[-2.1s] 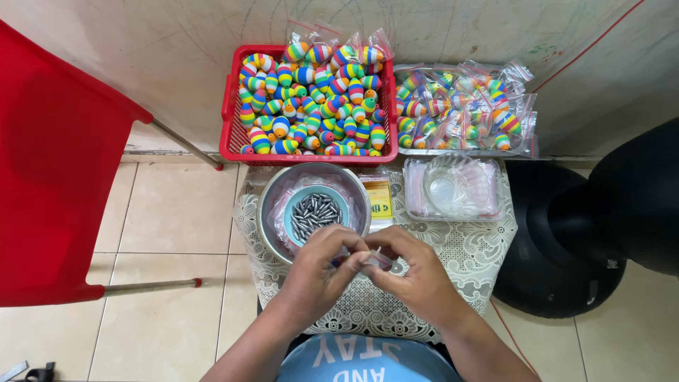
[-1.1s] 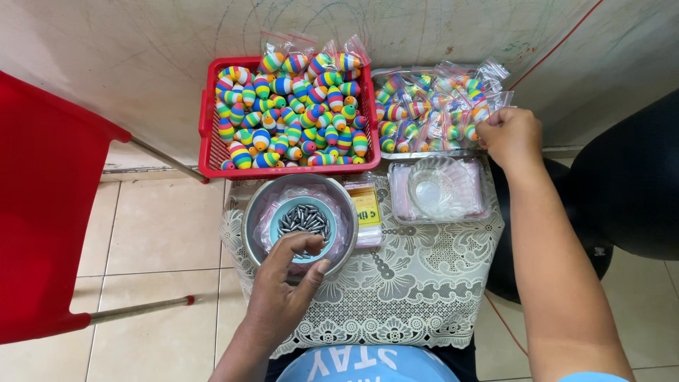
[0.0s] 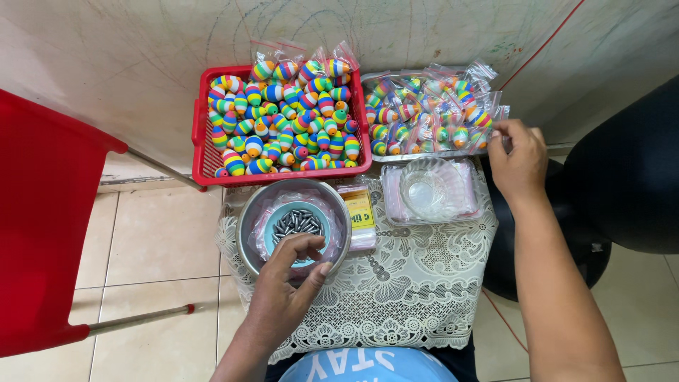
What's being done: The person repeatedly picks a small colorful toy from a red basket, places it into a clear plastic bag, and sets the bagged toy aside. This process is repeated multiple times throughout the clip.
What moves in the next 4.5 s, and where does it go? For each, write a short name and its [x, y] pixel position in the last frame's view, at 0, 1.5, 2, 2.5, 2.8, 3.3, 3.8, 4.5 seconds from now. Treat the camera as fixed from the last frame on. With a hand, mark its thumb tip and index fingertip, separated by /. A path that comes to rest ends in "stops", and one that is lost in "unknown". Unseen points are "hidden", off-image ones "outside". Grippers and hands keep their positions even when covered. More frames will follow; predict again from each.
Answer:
small clear zip bag: hidden hidden hidden hidden hidden [240, 215] [300, 240] [325, 269]
left hand: [327, 266]/[323, 243] [263, 254]/[252, 232] [244, 246]/[246, 239] [256, 241]/[265, 244] [256, 238]/[263, 241] [233, 232]/[237, 224] [294, 259]/[290, 226] [308, 269]/[315, 264]
right hand: [496, 135]/[494, 127] [480, 142]/[487, 115] [384, 232]/[378, 215] [318, 261]/[322, 251] [322, 260]/[327, 256] [318, 260]/[326, 257] [308, 240]/[306, 222] [343, 263]/[336, 255]

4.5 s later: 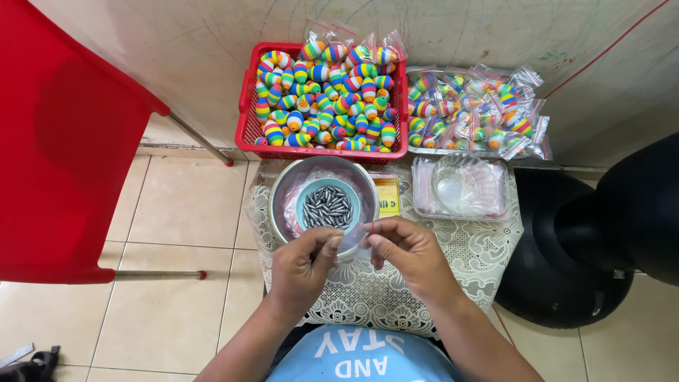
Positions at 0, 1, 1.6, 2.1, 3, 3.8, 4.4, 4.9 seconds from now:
small clear zip bag: [352, 241] [375, 279] [376, 268] [376, 271] [354, 256] [328, 236] [322, 223] [325, 221]
left hand: [337, 237]/[343, 235] [393, 311]/[391, 265] [388, 281]/[381, 244] [395, 301]/[381, 248] [362, 255]/[362, 239] [345, 244]/[333, 215] [339, 230]/[331, 210] [342, 229]/[336, 209]
right hand: [370, 239]/[363, 230] [371, 278]/[398, 293] [379, 285]/[397, 266] [390, 276]/[391, 271] [366, 275]/[357, 261] [388, 226]/[375, 222] [414, 127]/[409, 128] [372, 93]/[375, 78]

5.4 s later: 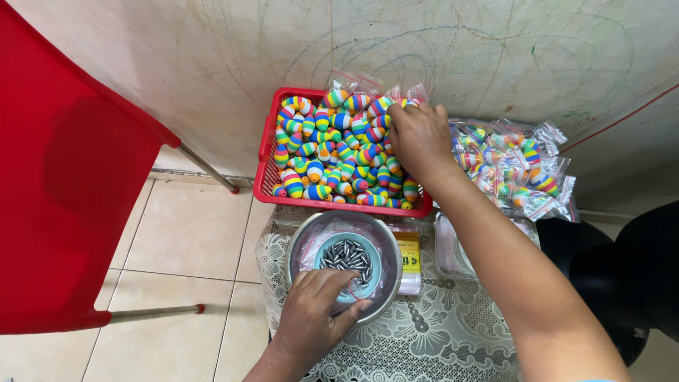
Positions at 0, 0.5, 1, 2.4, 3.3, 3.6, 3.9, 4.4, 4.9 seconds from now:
small clear zip bag: [347, 291] [349, 289] [348, 290] [345, 290] [372, 324] [381, 336] [377, 338] [373, 334] [353, 308]
left hand: [365, 301]/[356, 276] [366, 301]/[358, 275] [367, 302]/[357, 274] [359, 300]/[345, 271] [386, 327]/[377, 294] [396, 342]/[391, 314] [393, 340]/[390, 314] [390, 341]/[385, 311] [385, 330]/[365, 287]
right hand: [398, 123]/[398, 123] [380, 124]/[390, 120] [380, 122]/[384, 118] [411, 328]/[413, 312] [407, 361]/[399, 339] [407, 355]/[397, 336] [402, 357]/[386, 348] [389, 357]/[379, 338] [413, 251]/[402, 247]

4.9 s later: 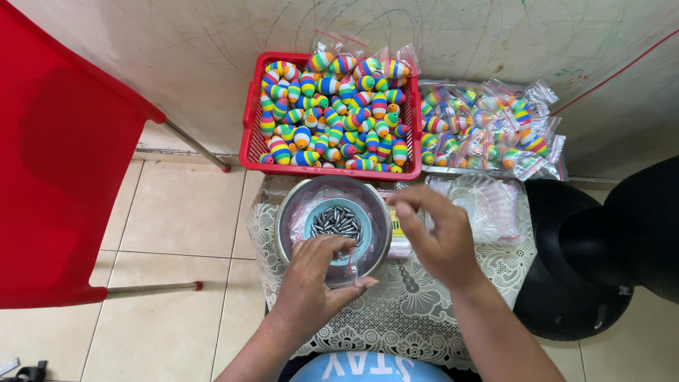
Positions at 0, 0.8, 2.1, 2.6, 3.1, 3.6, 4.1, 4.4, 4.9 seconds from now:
small clear zip bag: [343, 266] [330, 247] [341, 252] [349, 260] [352, 262] [364, 260] [368, 260] [369, 260] [370, 271]
rainbow-striped oval toy: hidden [371, 125] [398, 239] [388, 251] [373, 256] [359, 262] [357, 265] [351, 261] [366, 276]
left hand: [375, 285]/[354, 246] [350, 261]/[334, 228] [362, 250]/[350, 249] [364, 261]/[366, 252] [375, 271]/[373, 251] [385, 267]/[380, 254] [375, 277]/[370, 254] [374, 272]/[365, 242] [377, 260]/[374, 259]
right hand: [400, 206]/[390, 204] [377, 137]/[378, 116] [402, 254]/[402, 228] [397, 267]/[391, 239] [385, 270]/[375, 244] [372, 278]/[375, 265] [382, 272]/[376, 265] [383, 275]/[367, 272] [377, 278]/[370, 279]

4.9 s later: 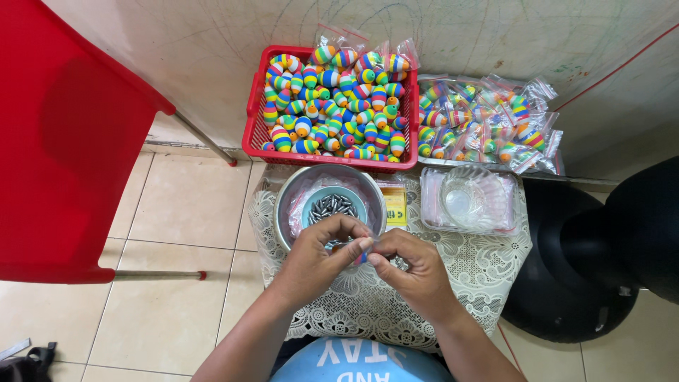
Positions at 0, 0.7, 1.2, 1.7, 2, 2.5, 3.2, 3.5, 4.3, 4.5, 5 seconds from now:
left hand: [368, 241]/[366, 240] [373, 248]/[372, 247] [375, 251]/[372, 252] [358, 236]/[357, 240] [358, 237]/[359, 238] [372, 247]/[368, 248] [374, 249]/[371, 251] [372, 246]/[372, 248] [374, 248]/[371, 250] [378, 252]/[374, 252] [366, 249]/[363, 251]
right hand: [368, 257]/[361, 259] [379, 253]/[379, 251] [378, 257]/[376, 256] [381, 254]/[381, 249] [383, 249]/[385, 249] [378, 254]/[379, 255] [378, 253]/[376, 256] [376, 253]/[375, 250] [378, 251]/[375, 255] [381, 253]/[382, 259] [391, 256]/[391, 261]

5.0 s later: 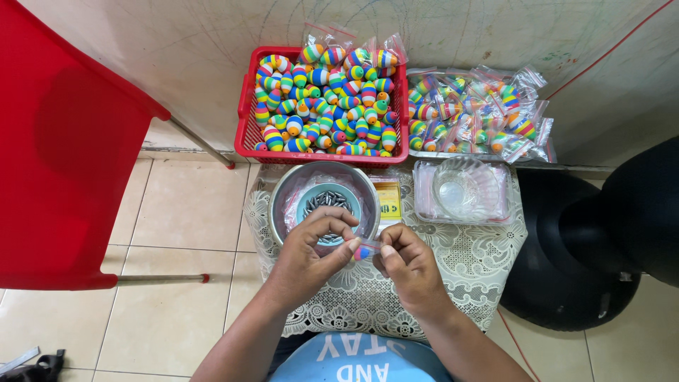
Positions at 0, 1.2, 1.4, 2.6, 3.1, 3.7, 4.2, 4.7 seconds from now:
small clear zip bag: [365, 248] [374, 261] [374, 260] [484, 80] [421, 83] [420, 86] [413, 87] [419, 85]
rainbow-striped oval toy: [361, 253] [371, 262] [370, 263] [475, 82] [412, 90] stops
left hand: [357, 242]/[354, 244] [368, 256]/[363, 258] [365, 255]/[360, 258] [346, 239]/[348, 223] [347, 247]/[351, 232] [352, 250]/[355, 230] [347, 249]/[349, 230] [296, 225]/[298, 212]
right hand: [383, 248]/[384, 253] [384, 270]/[389, 277] [383, 270]/[387, 277] [489, 81]/[489, 83] [419, 80]/[430, 89] [417, 81]/[434, 68] [420, 95]/[419, 92] [427, 75]/[427, 76]

